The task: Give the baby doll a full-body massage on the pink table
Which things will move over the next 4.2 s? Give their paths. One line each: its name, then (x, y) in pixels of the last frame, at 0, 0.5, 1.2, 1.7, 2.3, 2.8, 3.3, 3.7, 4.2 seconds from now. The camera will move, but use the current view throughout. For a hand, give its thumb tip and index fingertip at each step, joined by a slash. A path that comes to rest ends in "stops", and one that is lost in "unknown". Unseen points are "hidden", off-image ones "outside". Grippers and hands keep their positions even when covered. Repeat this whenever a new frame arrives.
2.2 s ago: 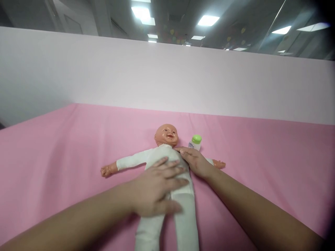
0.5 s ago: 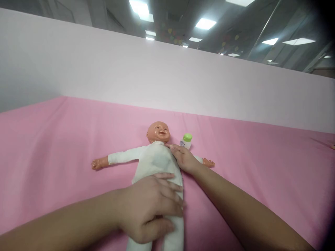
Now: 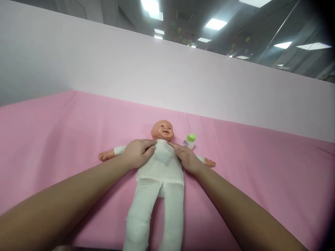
left hand: (156, 147)/(159, 143) (153, 146)/(157, 145) (152, 144)/(154, 145) (173, 225)/(191, 201) (152, 143)/(155, 147) (152, 143)/(153, 148) (148, 147)/(149, 147) (140, 147)/(136, 142) (120, 141)/(116, 135)
right hand: (175, 147)/(166, 142) (152, 216)/(141, 188) (168, 156)/(164, 142) (177, 143)/(169, 144) (168, 161)/(163, 147) (148, 231)/(137, 185) (162, 162)/(164, 143) (176, 159)/(178, 150) (199, 167)/(197, 154)

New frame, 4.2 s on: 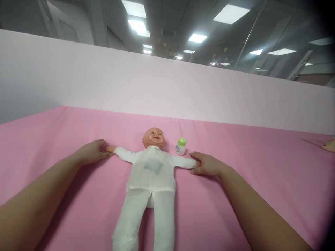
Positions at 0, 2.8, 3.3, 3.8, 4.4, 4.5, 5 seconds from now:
left hand: (112, 153)/(108, 147) (116, 147)/(115, 144) (115, 146)/(116, 145) (118, 146)/(116, 145) (116, 148)/(119, 143) (117, 148)/(119, 143) (118, 145)/(118, 145)
right hand: (192, 171)/(190, 159) (194, 152)/(197, 153) (195, 149)/(195, 153) (194, 154)/(196, 154) (195, 154)/(192, 150) (195, 156)/(193, 151) (195, 148)/(197, 156)

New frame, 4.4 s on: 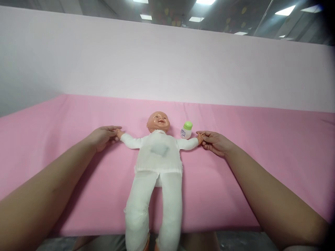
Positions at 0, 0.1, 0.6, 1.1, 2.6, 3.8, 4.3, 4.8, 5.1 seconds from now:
left hand: (120, 134)/(122, 129) (121, 133)/(122, 129) (121, 130)/(122, 131) (121, 133)/(122, 129) (121, 130)/(119, 133) (121, 133)/(121, 132) (124, 141)/(130, 131) (133, 137)/(131, 130) (143, 159)/(156, 150)
right hand: (201, 138)/(198, 133) (201, 139)/(198, 134) (201, 132)/(203, 140) (201, 138)/(198, 134) (199, 131)/(202, 138) (198, 132)/(201, 139) (200, 134)/(196, 133) unknown

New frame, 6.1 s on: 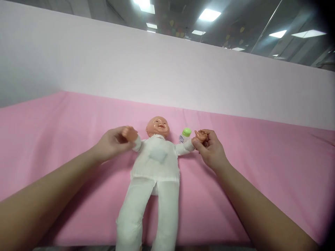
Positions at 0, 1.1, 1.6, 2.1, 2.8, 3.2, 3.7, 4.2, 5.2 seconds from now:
right hand: (193, 142)/(198, 135) (197, 140)/(198, 140) (176, 172)/(169, 165) (199, 136)/(200, 133) (178, 164)/(173, 155) (182, 154)/(180, 143) (193, 142)/(195, 138) (179, 162)/(176, 153) (194, 141)/(197, 139)

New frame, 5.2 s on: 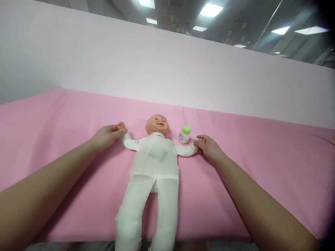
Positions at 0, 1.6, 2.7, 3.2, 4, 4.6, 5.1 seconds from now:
baby doll in white clothes: (155, 166) (156, 166) (157, 167) (158, 166) (157, 157) stops
left hand: (127, 131)/(123, 135) (128, 131)/(124, 127) (125, 131)/(118, 123) (122, 146)/(126, 139) (125, 136)/(121, 136) (144, 179)/(158, 150) (148, 184)/(161, 160)
right hand: (194, 139)/(196, 137) (194, 136)/(198, 133) (193, 137)/(195, 133) (191, 139)/(195, 137) (194, 138)/(199, 138) (195, 139)/(201, 138) (194, 135)/(200, 128)

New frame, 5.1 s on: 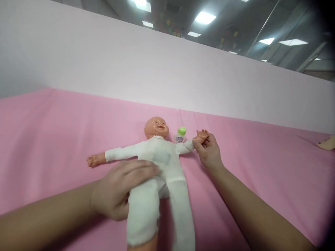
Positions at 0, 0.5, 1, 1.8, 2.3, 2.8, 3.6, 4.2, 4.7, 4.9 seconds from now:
left hand: (147, 201)/(162, 174) (146, 167)/(155, 151) (154, 234)/(172, 224) (145, 167)/(158, 158) (153, 217)/(169, 199) (148, 173)/(161, 163) (147, 191)/(162, 183) (157, 230)/(170, 218) (152, 178)/(161, 168) (153, 185)/(163, 171)
right hand: (194, 141)/(199, 133) (174, 154)/(169, 145) (195, 140)/(197, 137) (174, 153)/(169, 145) (195, 139)/(200, 133) (187, 143)/(190, 135) (193, 142)/(194, 137) (190, 140)/(197, 137) (174, 153)/(170, 145) (180, 147)/(182, 136)

